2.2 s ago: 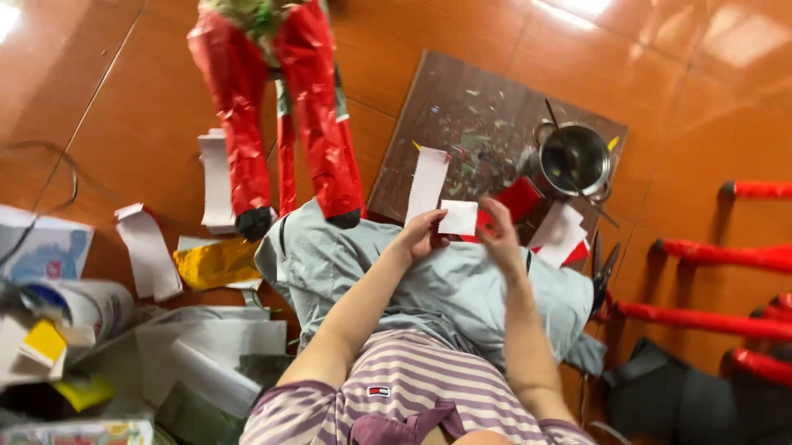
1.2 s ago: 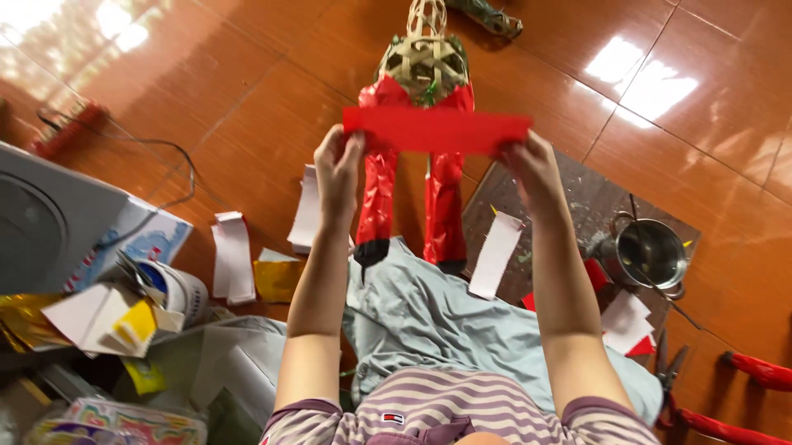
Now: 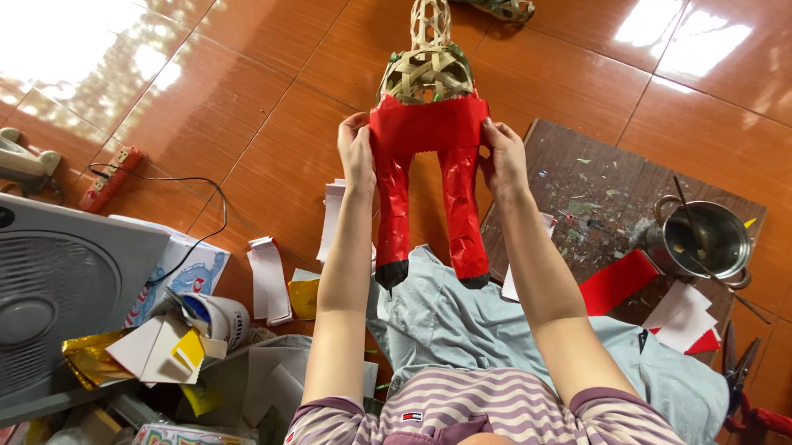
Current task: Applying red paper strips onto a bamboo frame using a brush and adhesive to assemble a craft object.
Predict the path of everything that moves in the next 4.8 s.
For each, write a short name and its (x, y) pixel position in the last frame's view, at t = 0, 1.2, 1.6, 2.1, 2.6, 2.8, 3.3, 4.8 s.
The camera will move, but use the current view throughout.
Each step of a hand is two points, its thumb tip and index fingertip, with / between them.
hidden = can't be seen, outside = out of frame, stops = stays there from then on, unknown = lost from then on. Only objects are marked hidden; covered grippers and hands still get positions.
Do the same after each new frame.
bamboo horse frame with red legs: (428, 117) (441, 122) (455, 115) (404, 159) stops
red paper strip with white back: (514, 282) (514, 282) (514, 282) (537, 249) (514, 270) (504, 269) (502, 257) (511, 275)
thin wooden glue brush: (736, 294) (736, 294) (736, 294) (736, 294) (736, 294) (712, 278) hidden (529, 277)
left hand: (365, 126)/(362, 115) (372, 119)/(400, 117) (387, 156)/(411, 154) (483, 276)/(489, 282) (498, 299)/(498, 294) (492, 294)/(486, 289) (495, 286)/(495, 283) (497, 298)/(507, 301)
right hand: (489, 119)/(484, 127) (490, 127)/(486, 100) (501, 159)/(508, 135) (515, 290)/(517, 285) (656, 279)/(659, 272) (720, 291)/(725, 286) (608, 294)/(605, 283) (542, 313)/(538, 295)

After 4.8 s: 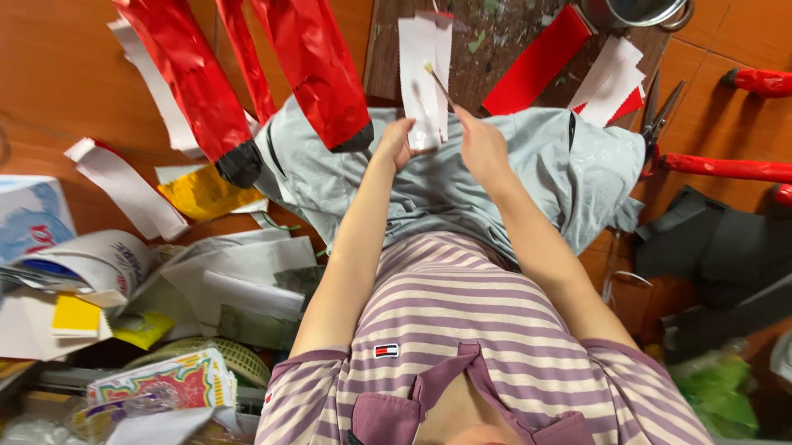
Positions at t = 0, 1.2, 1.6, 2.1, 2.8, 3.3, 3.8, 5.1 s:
bamboo horse frame with red legs: (247, 56) (247, 56) (247, 56) (247, 56) (247, 56) outside outside outside
red paper strip with white back: (421, 84) (436, 140) (428, 246) hidden hidden outside outside hidden
thin wooden glue brush: (442, 87) (690, 33) stops
left hand: (412, 117)/(425, 116) (403, 79)/(431, 88) (425, 146)/(415, 134) (67, 71)/(53, 61) outside outside outside outside
right hand: (465, 127)/(457, 105) (448, 128)/(448, 101) (478, 154)/(475, 142) outside outside outside outside outside

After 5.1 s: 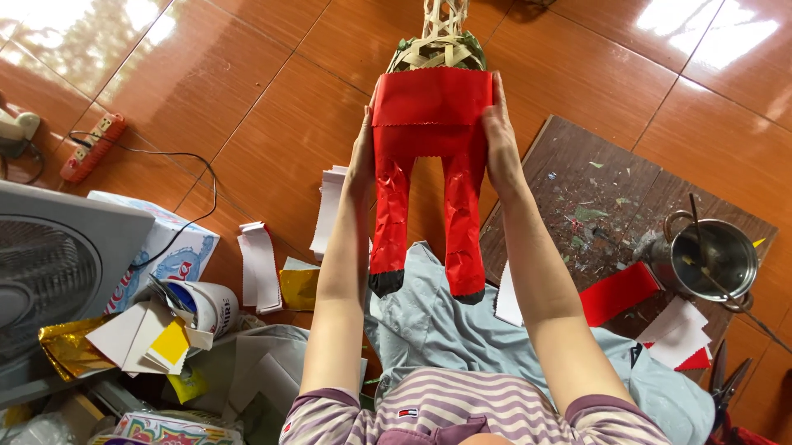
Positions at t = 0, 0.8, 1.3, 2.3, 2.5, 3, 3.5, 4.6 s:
bamboo horse frame with red legs: (431, 126) (413, 159) stops
red paper strip with white back: (432, 98) (359, 105) stops
red paper strip with white back: (509, 300) (509, 300) (489, 264) (485, 259) (488, 264) (498, 260) (519, 270) (517, 268)
thin wooden glue brush: (750, 316) (750, 316) (750, 316) (666, 230) (669, 242) (603, 250) (542, 258) (544, 266)
left hand: (363, 107)/(390, 104) (337, 136)/(346, 122) (484, 275)/(476, 263) (473, 278)/(470, 269) (471, 278)/(469, 274) (489, 276)/(492, 279) (494, 297)/(502, 294) (488, 290)/(496, 294)
right hand: (488, 105)/(497, 72) (503, 133)/(477, 118) (533, 288)/(521, 283) (678, 249)/(678, 251) (673, 261)/(674, 262) (592, 301)/(586, 294) (549, 291)/(548, 275) (544, 311)/(547, 287)

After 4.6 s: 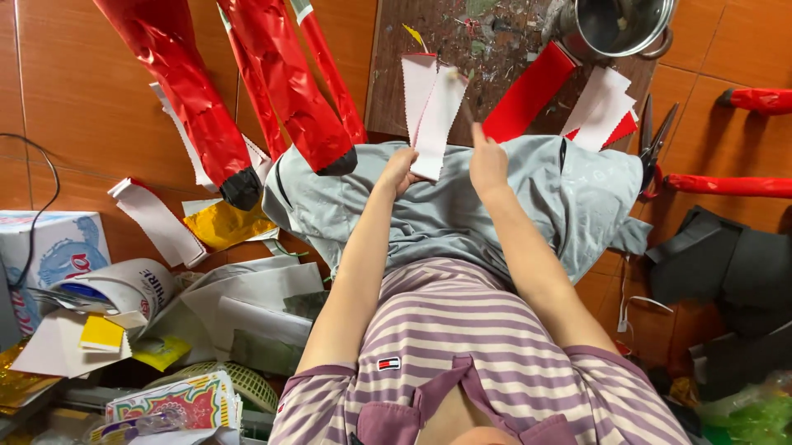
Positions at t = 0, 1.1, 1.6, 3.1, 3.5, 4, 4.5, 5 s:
bamboo horse frame with red legs: (229, 56) (229, 56) (229, 56) (229, 56) (229, 56) (229, 56) outside outside
red paper strip with white back: (437, 124) (459, 104) (455, 146) (390, 122) outside outside outside outside
thin wooden glue brush: (467, 105) (470, 177) (491, 151) hidden hidden (626, 79) stops
left hand: (418, 152)/(428, 151) (431, 120)/(443, 119) (431, 169)/(441, 169) (347, 111)/(341, 101) outside outside outside outside
right hand: (479, 156)/(475, 128) (489, 215)/(486, 199) (506, 179)/(500, 162) (443, 90)/(434, 76) outside outside outside outside

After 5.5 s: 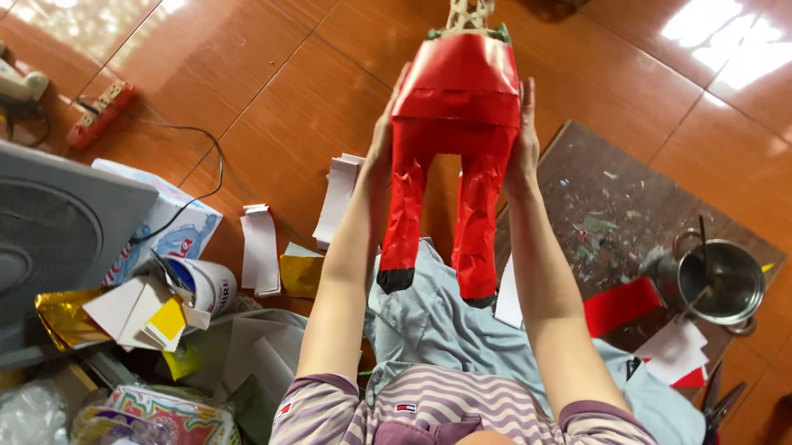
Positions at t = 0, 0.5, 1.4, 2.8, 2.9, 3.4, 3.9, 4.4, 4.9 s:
bamboo horse frame with red legs: (453, 124) (457, 120) (456, 123) (461, 124) (464, 126) (466, 111) (479, 111) (465, 140) (475, 170)
red paper strip with white back: (459, 67) (464, 64) (462, 68) (468, 68) (468, 70) (478, 59) (478, 59) hidden hidden
left hand: (395, 88)/(416, 70) (372, 104)/(394, 79) (392, 115)/(398, 99) (389, 93)/(407, 68) (401, 98)/(417, 71) (390, 96)/(404, 84) (421, 204)/(419, 168) (440, 209)/(439, 182) (472, 191)/(468, 177)
right hand: (528, 106)/(533, 76) (536, 117)/(526, 81) (533, 117)/(535, 84) (545, 104)/(538, 68) (541, 103)/(529, 69) (556, 105)/(520, 87) (483, 223)/(497, 173) (469, 238)/(499, 197) (471, 240)/(479, 220)

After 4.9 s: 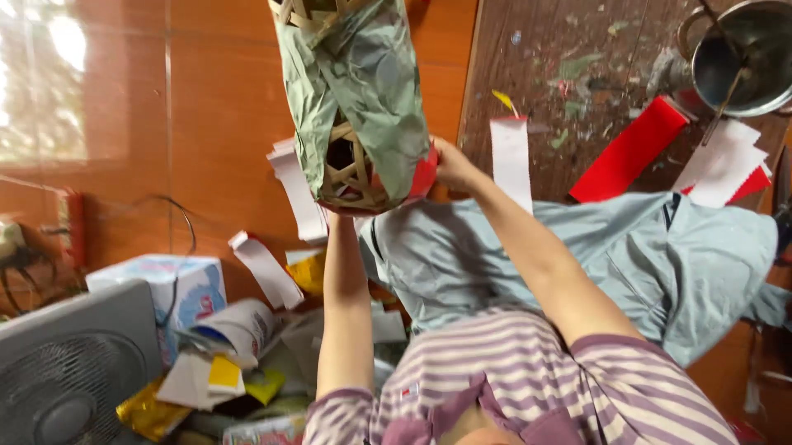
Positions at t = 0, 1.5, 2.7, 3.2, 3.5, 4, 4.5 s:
bamboo horse frame with red legs: (356, 105) (330, 136) stops
red paper strip with white back: (511, 163) (474, 164) (484, 169) (471, 175) stops
thin wooden glue brush: (724, 105) (724, 105) (671, 75) (465, 167) (455, 161) (478, 227) (478, 179)
left hand: (376, 123)/(367, 108) (398, 197)/(400, 197) (481, 197)/(475, 193) (475, 200)/(479, 191) (481, 199)/(488, 194) (471, 193)/(486, 191) (469, 192)/(483, 189)
right hand: (411, 168)/(406, 144) (460, 183)/(462, 170) (701, 110)/(691, 101) (521, 189)/(509, 174) (509, 194)/(495, 175) (530, 261)/(525, 252) (528, 217)/(518, 198)

